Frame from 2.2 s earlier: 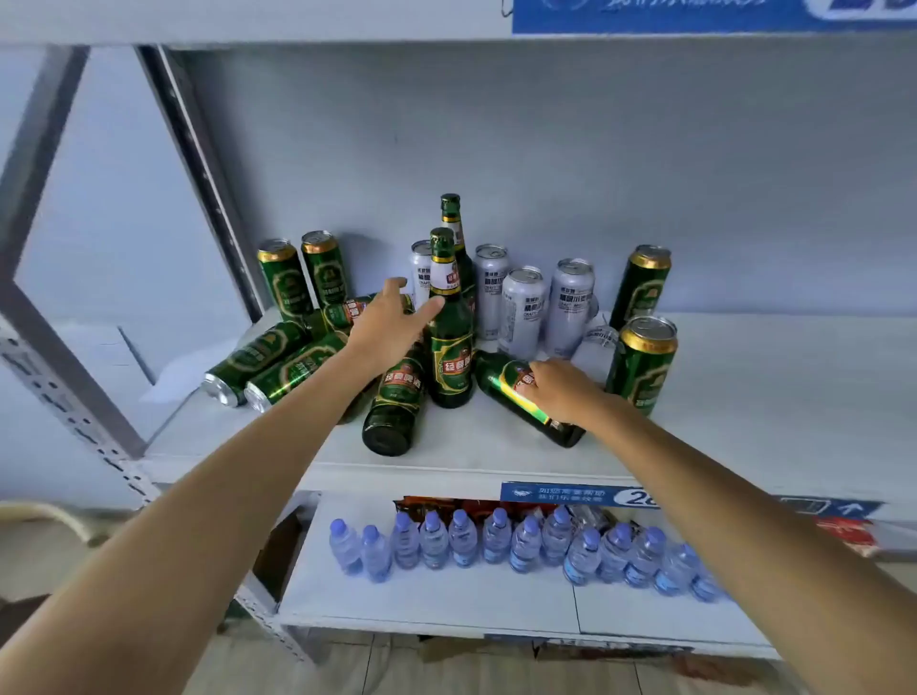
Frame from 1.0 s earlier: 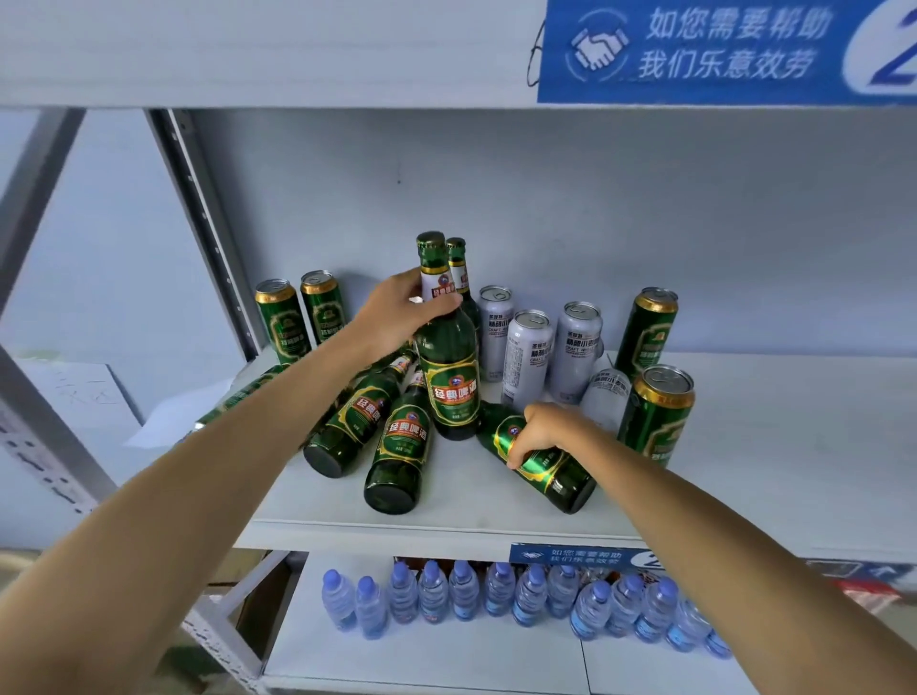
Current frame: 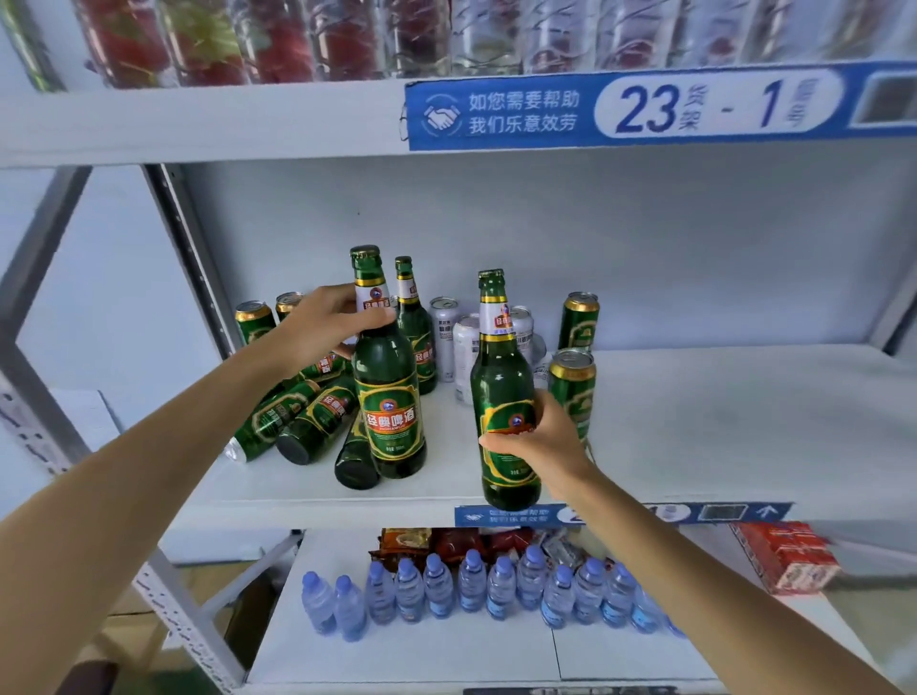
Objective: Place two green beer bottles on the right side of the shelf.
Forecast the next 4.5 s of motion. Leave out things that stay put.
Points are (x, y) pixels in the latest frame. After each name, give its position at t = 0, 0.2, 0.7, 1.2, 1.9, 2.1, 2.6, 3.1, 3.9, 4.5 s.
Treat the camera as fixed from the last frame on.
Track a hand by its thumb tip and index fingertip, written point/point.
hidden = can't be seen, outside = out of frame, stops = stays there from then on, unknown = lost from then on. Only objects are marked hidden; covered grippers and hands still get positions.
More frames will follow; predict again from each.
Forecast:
green beer bottle: (387, 380) (461, 407) (696, 408) (663, 320) (626, 316) (622, 313) stops
green beer bottle: (504, 404) (591, 428) (825, 424) (744, 331) (676, 315) (669, 312) stops
left hand: (398, 307)/(396, 306) (474, 328)/(473, 328) (721, 326)/(703, 331) (685, 276)/(674, 279) (644, 285)/(634, 282) (640, 283)/(632, 279) (642, 285)/(629, 284) (633, 262)/(610, 255) (518, 332)/(491, 337) (310, 384)/(297, 388)
right hand: (479, 447)/(503, 403) (568, 480)/(589, 426) (795, 468)/(817, 422) (719, 361)/(744, 331) (657, 338)/(678, 315) (651, 336)/(672, 314) (649, 339)/(672, 313) (696, 349)/(712, 337) (611, 334)/(610, 318) (422, 394)/(436, 397)

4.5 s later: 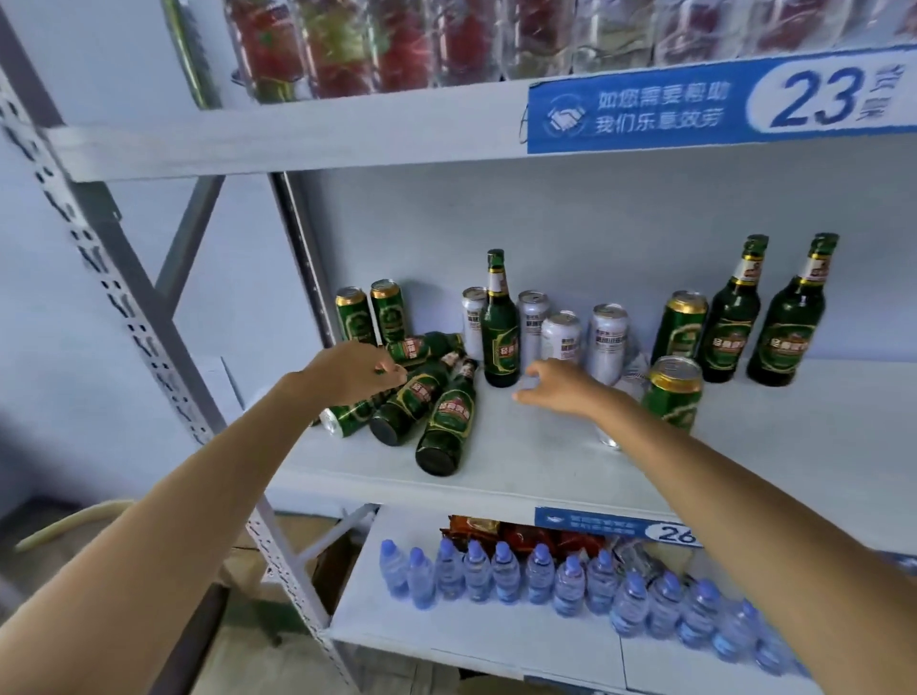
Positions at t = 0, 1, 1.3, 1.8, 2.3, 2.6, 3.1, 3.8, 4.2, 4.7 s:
green beer bottle: (450, 420) (472, 438) (459, 424) (439, 367) (440, 371) (440, 371) (435, 370) (525, 432) (739, 486) (775, 366)
green beer bottle: (500, 330) (500, 330) (500, 330) (499, 329) (499, 352) (501, 354) (505, 364) (653, 450) outside (881, 385)
left hand: (407, 376)/(393, 377) (478, 375)/(470, 370) (478, 357)/(461, 364) (438, 322)/(438, 315) (440, 336)/(440, 321) (442, 334)/(442, 318) (441, 320)/(439, 326) (552, 365)/(537, 363) (787, 400)/(771, 401) (821, 304)/(803, 299)
right hand: (511, 393)/(525, 397) (513, 361)/(529, 364) (513, 334)/(524, 322) (487, 306)/(501, 289) (482, 325)/(504, 306) (474, 362)/(506, 328) (474, 410)/(500, 384) (617, 524)/(647, 478) (872, 590)/(909, 535) (858, 448)/(882, 409)

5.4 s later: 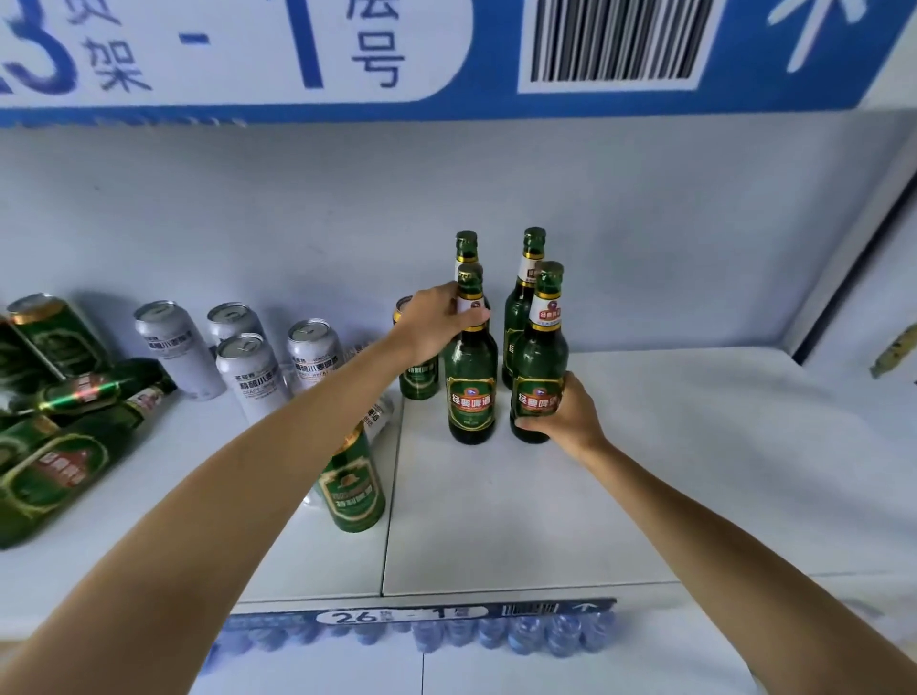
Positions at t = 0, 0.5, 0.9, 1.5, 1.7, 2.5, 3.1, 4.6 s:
green beer bottle: (60, 470) (60, 470) (60, 470) (60, 470) (60, 470) (60, 470) (59, 469) (157, 416)
green beer bottle: (93, 390) (93, 390) (93, 390) (93, 390) (93, 390) (93, 390) (93, 390) (139, 384)
left hand: (487, 311)/(477, 309) (489, 315)/(481, 309) (410, 313)/(390, 294) outside outside outside (15, 379)/outside (145, 386)/(145, 360)
right hand: (512, 427)/(542, 386) (518, 431)/(539, 392) (548, 428)/(578, 404) (179, 458)/(242, 438) (84, 513)/(155, 510) (36, 453)/(73, 474) outside/(76, 461) (102, 467)/(148, 405)

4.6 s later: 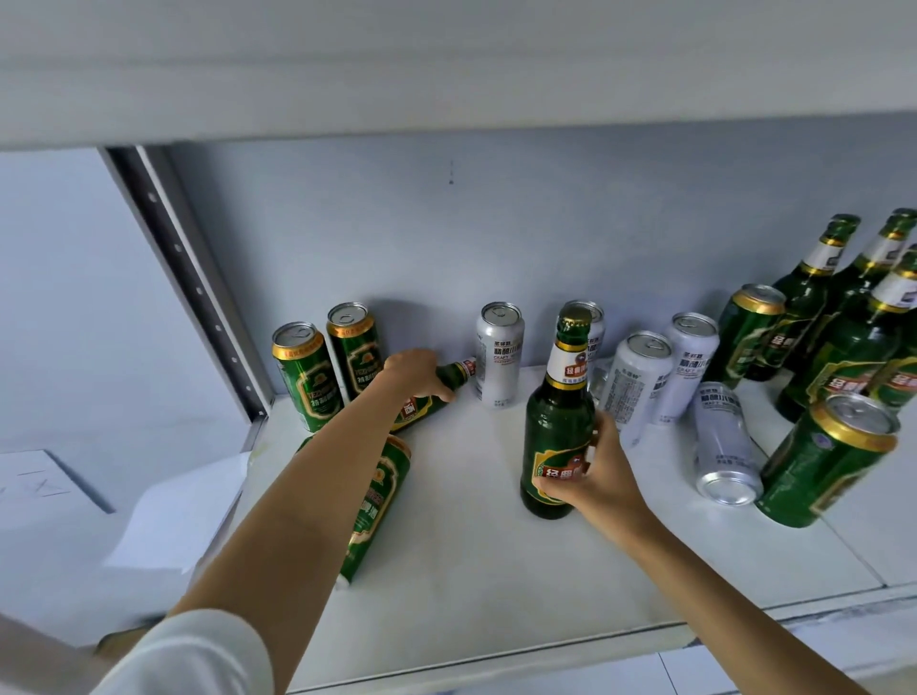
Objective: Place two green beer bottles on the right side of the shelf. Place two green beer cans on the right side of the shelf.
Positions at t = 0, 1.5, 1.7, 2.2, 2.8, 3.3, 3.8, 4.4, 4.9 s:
green beer bottle: (559, 427) (557, 435) (557, 432) (646, 469) outside outside outside outside outside
green beer bottle: (423, 397) (421, 366) (419, 366) (484, 389) outside outside outside outside outside
left hand: (455, 398)/(429, 371) (445, 340)/(401, 318) (431, 299)/(415, 293) (518, 317)/(503, 317) outside outside outside outside outside/(913, 413)
right hand: (535, 486)/(566, 415) (533, 495)/(551, 432) (535, 498)/(551, 440) (612, 540)/(632, 476) outside outside outside outside outside

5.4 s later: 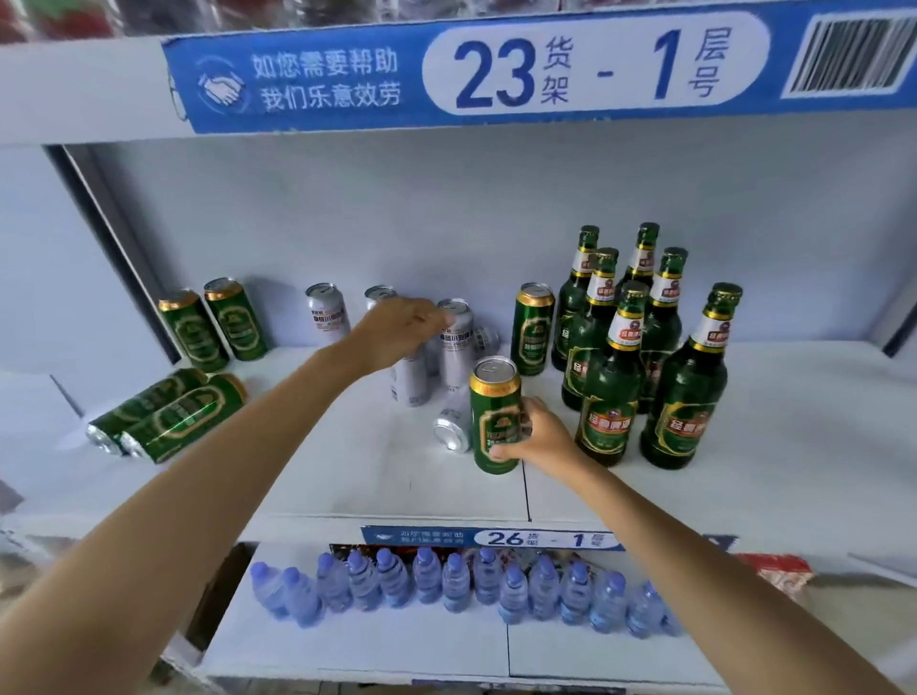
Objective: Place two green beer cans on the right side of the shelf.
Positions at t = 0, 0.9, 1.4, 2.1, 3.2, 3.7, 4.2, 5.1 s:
green beer can: (496, 416) (506, 424) (568, 454) outside (798, 330) (757, 324) stops
green beer can: (532, 328) (532, 327) (533, 306) (786, 417) (720, 321) (695, 324) stops
left hand: (449, 319)/(439, 337) (554, 313)/(528, 303) (549, 290)/(533, 276) (864, 377)/(780, 345) (753, 311)/(709, 293) (716, 314)/(678, 292) (718, 309)/(677, 282) (858, 382)/(818, 366)
right hand: (491, 455)/(501, 409) (491, 465)/(511, 421) (543, 501)/(567, 457) outside (786, 365)/(783, 338) (746, 358)/(745, 331) (749, 356)/(750, 325) (895, 396)/(878, 360)

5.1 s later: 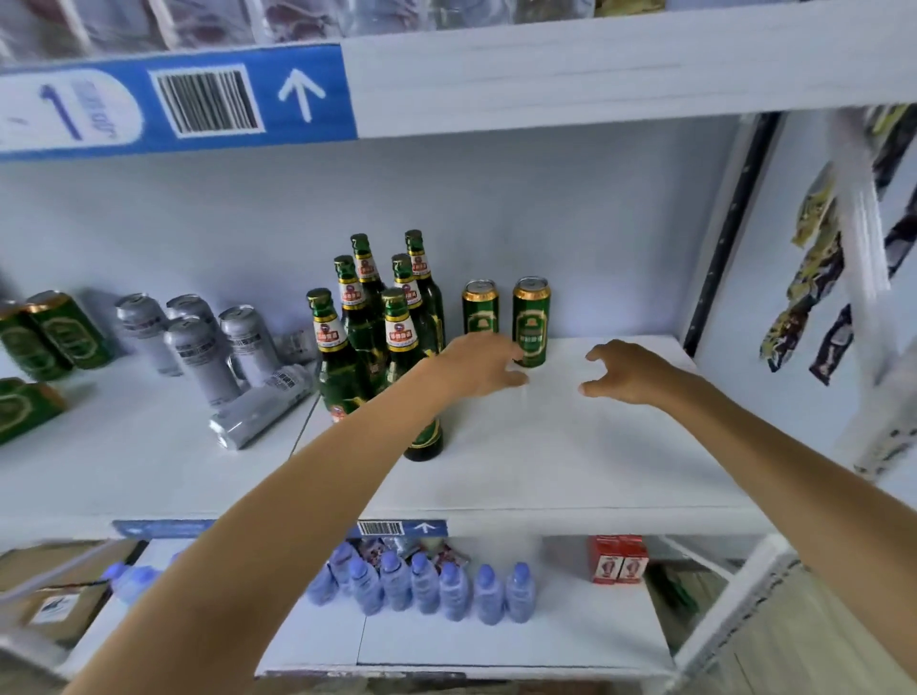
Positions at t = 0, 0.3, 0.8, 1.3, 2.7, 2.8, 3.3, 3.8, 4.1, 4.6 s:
green beer can: hidden outside outside outside outside outside outside outside outside (157, 505)
green beer can: (26, 410) (26, 410) (26, 410) (26, 410) (34, 424) (44, 426) (91, 435) (112, 415) (146, 463) (347, 573)
left hand: (527, 375)/(517, 361) (445, 474)/(437, 450) (166, 544)/(171, 500) outside outside/(6, 392) (1, 376)/(12, 389) (8, 388)/(24, 388) outside outside/(13, 366) (150, 487)/(198, 425)
right hand: (579, 387)/(588, 353) (524, 472)/(547, 429) (276, 539)/(315, 471) (30, 498)/(95, 444) outside/(8, 425) outside/(23, 424) (1, 451)/(69, 427) (10, 444)/(69, 417) (28, 491)/(97, 464) (230, 613)/(307, 583)

